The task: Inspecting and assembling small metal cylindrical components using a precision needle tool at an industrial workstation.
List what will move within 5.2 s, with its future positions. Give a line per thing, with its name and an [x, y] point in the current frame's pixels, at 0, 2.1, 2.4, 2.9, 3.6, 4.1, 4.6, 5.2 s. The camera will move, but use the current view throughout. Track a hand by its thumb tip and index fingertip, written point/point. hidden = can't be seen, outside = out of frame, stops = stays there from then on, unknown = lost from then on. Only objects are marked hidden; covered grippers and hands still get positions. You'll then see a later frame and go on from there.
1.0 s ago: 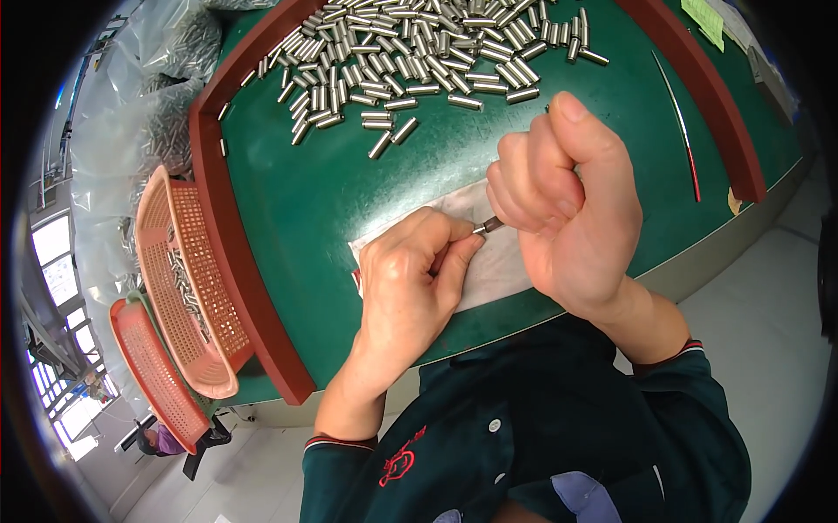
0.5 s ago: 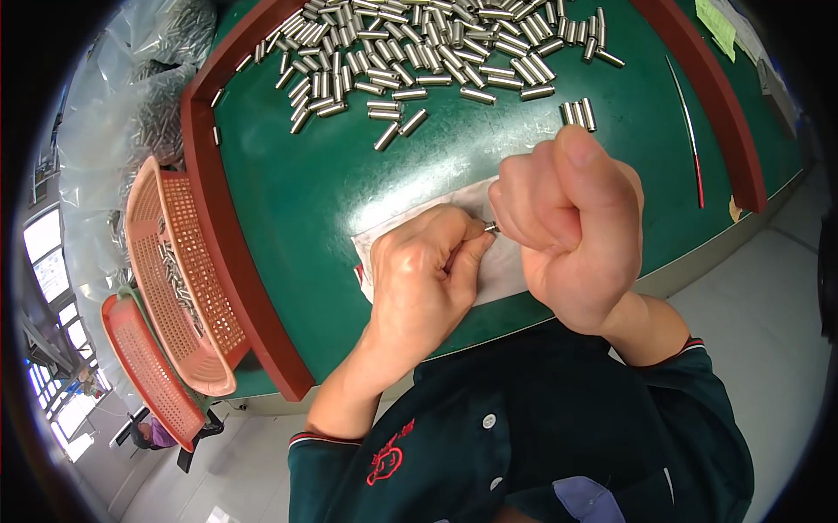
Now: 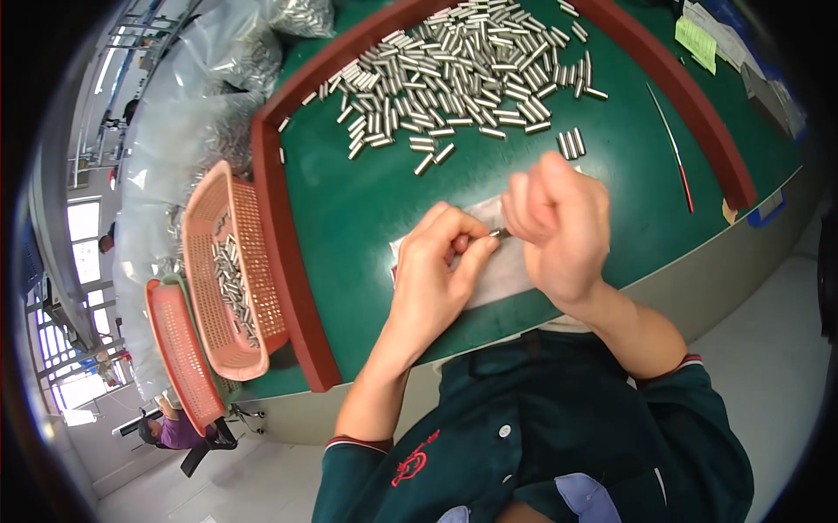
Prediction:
flat metal hand tool: [505, 233] [511, 222] [508, 221] [498, 223] [538, 214] [534, 216] [527, 216] [520, 217]
small metal cylinder: [424, 165] [496, 235] [497, 235] [495, 235] hidden hidden hidden hidden
small metal cylinder: [444, 153] [444, 153] [444, 153] [444, 153] [438, 149] [499, 234] stops
left hand: [482, 244]/[472, 240] [485, 247]/[474, 246] [487, 248]/[477, 248] [487, 245]/[475, 248] [427, 163]/[410, 162] [486, 248]/[477, 238] [491, 245]/[484, 240] [492, 245]/[486, 241]
right hand: [551, 152]/[553, 227] [564, 135]/[571, 210] [563, 132]/[570, 211] [524, 144]/[541, 220] [617, 135]/[610, 211] [597, 127]/[599, 206] unknown

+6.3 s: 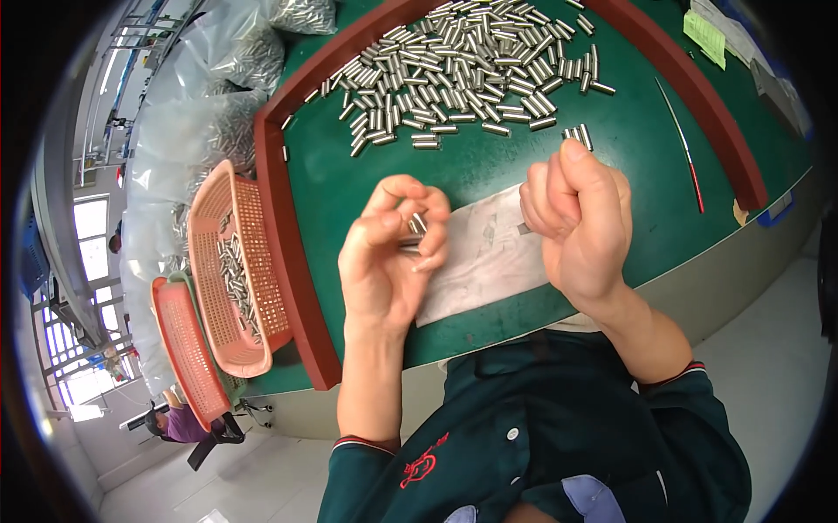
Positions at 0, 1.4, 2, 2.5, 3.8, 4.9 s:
small metal cylinder: [426, 145] [504, 244] [504, 244] [509, 246] hidden hidden
small metal cylinder: [424, 137] [424, 137] [424, 137] [424, 137] [422, 134] [496, 235]
left hand: [391, 209]/[410, 196] [496, 249]/[484, 249] [496, 251]/[485, 250] [498, 255]/[489, 254] [411, 144]/[408, 140] [486, 243]/[474, 240]

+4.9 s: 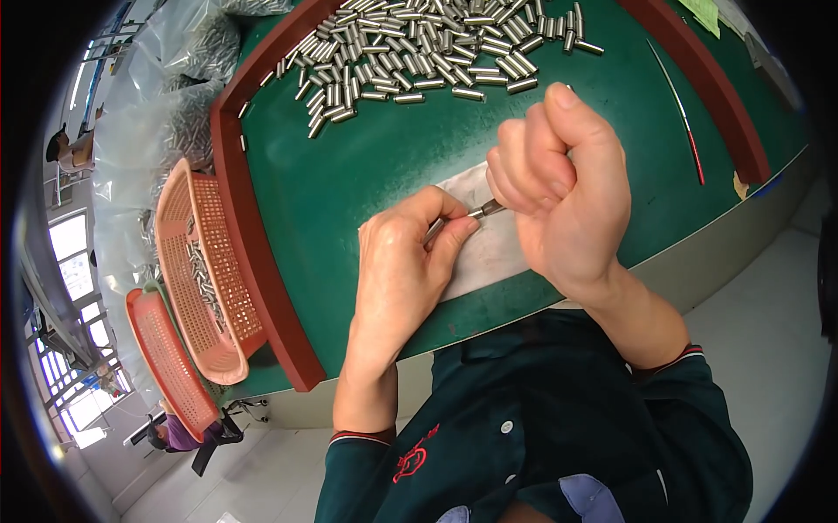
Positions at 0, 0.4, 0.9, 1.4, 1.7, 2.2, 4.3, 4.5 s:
flat metal hand tool: [492, 207] [484, 204] [487, 208] [489, 211] hidden hidden [469, 205] hidden
small metal cylinder: [475, 213] [477, 214] [476, 215] [375, 232] hidden hidden hidden hidden
small metal cylinder: [317, 128] [317, 128] [317, 128] [317, 128] [317, 128] [310, 122] [478, 217] [474, 214]
left hand: [465, 223]/[452, 220] [467, 223]/[454, 224] [467, 224]/[456, 227] [364, 244]/[353, 243] [169, 310]/[167, 308] [320, 140]/[312, 129] [465, 229]/[463, 223] [463, 225]/[459, 223]
right hand: [558, 86]/[570, 184] [540, 79]/[562, 181] [507, 108]/[529, 200] [537, 106]/[546, 196] [522, 116]/[539, 207] [521, 114]/[539, 203] [531, 102]/[546, 200] [493, 108]/[520, 200]

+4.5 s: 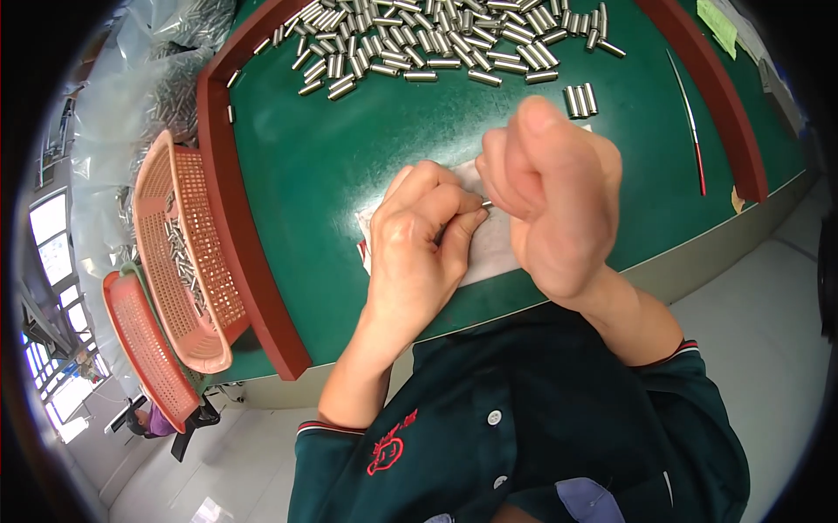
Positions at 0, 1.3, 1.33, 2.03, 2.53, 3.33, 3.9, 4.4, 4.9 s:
flat metal hand tool: hidden [531, 210] [531, 211] [513, 210] [508, 209] hidden hidden hidden [521, 217]
small metal cylinder: hidden [454, 154] [463, 176] [478, 212] [480, 212] [476, 211] hidden hidden hidden
left hand: [471, 215]/[469, 213] [450, 165]/[423, 152] [462, 193]/[436, 175] [464, 221]/[455, 222] [466, 222]/[457, 222] [465, 219]/[454, 221] [340, 122]/[342, 131] [363, 96]/[343, 106] [444, 226]/[445, 218]
right hand: [541, 106]/[552, 202] [575, 109]/[574, 204] [577, 108]/[575, 203] [592, 95]/[593, 194] [589, 94]/[592, 193] [516, 110]/[535, 212] [547, 107]/[555, 202] [549, 111]/[554, 205] [563, 100]/[561, 198]

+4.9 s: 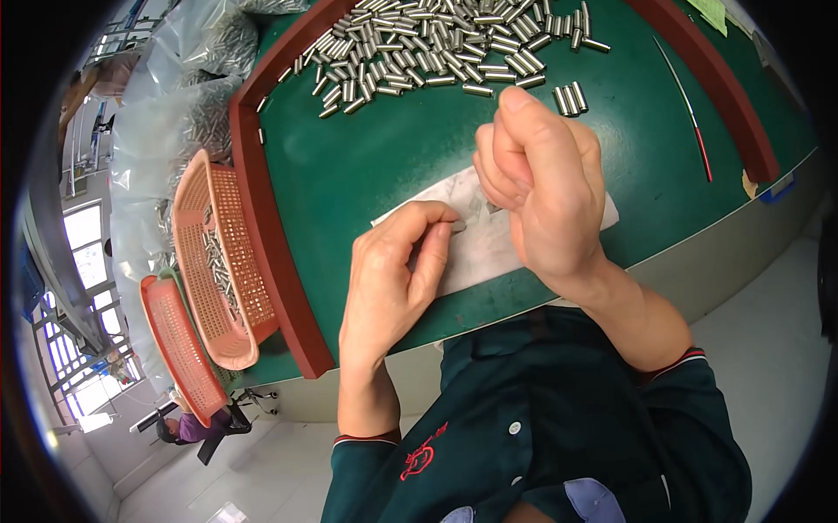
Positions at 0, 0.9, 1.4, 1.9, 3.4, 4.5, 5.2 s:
flat metal hand tool: [494, 207] [480, 207] [472, 207] hidden hidden [479, 212] [469, 210]
small metal cylinder: [456, 226] [469, 222] [476, 220] hidden hidden hidden hidden
small metal cylinder: [329, 111] [329, 111] [329, 111] [329, 111] [329, 111] [329, 111] [473, 222]

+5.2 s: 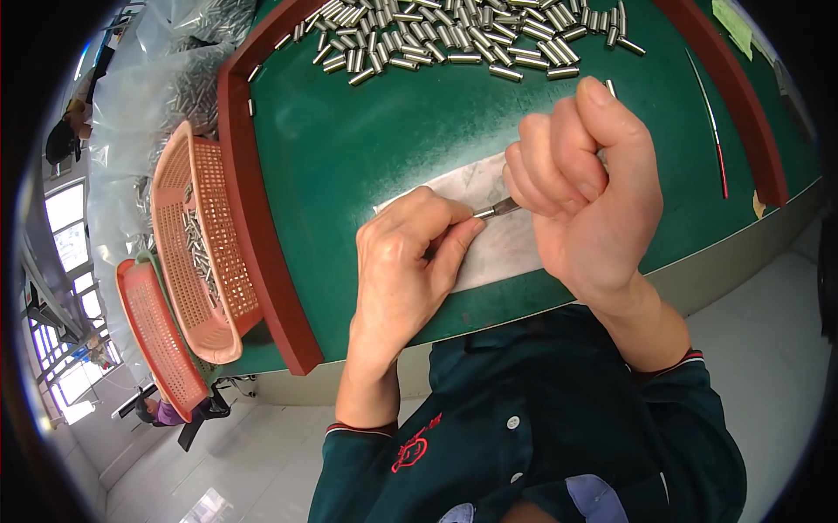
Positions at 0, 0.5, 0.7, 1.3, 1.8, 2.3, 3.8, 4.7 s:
flat metal hand tool: [505, 205] [498, 208] [486, 207] [499, 218] hidden hidden [490, 212] hidden
small metal cylinder: [361, 76] [361, 76] [361, 76] [361, 76] [363, 73] hidden [477, 218] [474, 218]
left hand: [467, 227]/[458, 223] [469, 227]/[459, 228] [472, 228]/[459, 232] [460, 214]/[447, 215] [364, 86]/[355, 84] [423, 124]/[410, 130] [465, 227]/[456, 226] [468, 230]/[457, 235]
right hand: [584, 85]/[598, 188] [577, 82]/[587, 190] [565, 95]/[572, 202] [521, 109]/[536, 207] [539, 105]/[551, 199] [547, 101]/[554, 199] [559, 84]/[582, 186] [491, 116]/[522, 222]

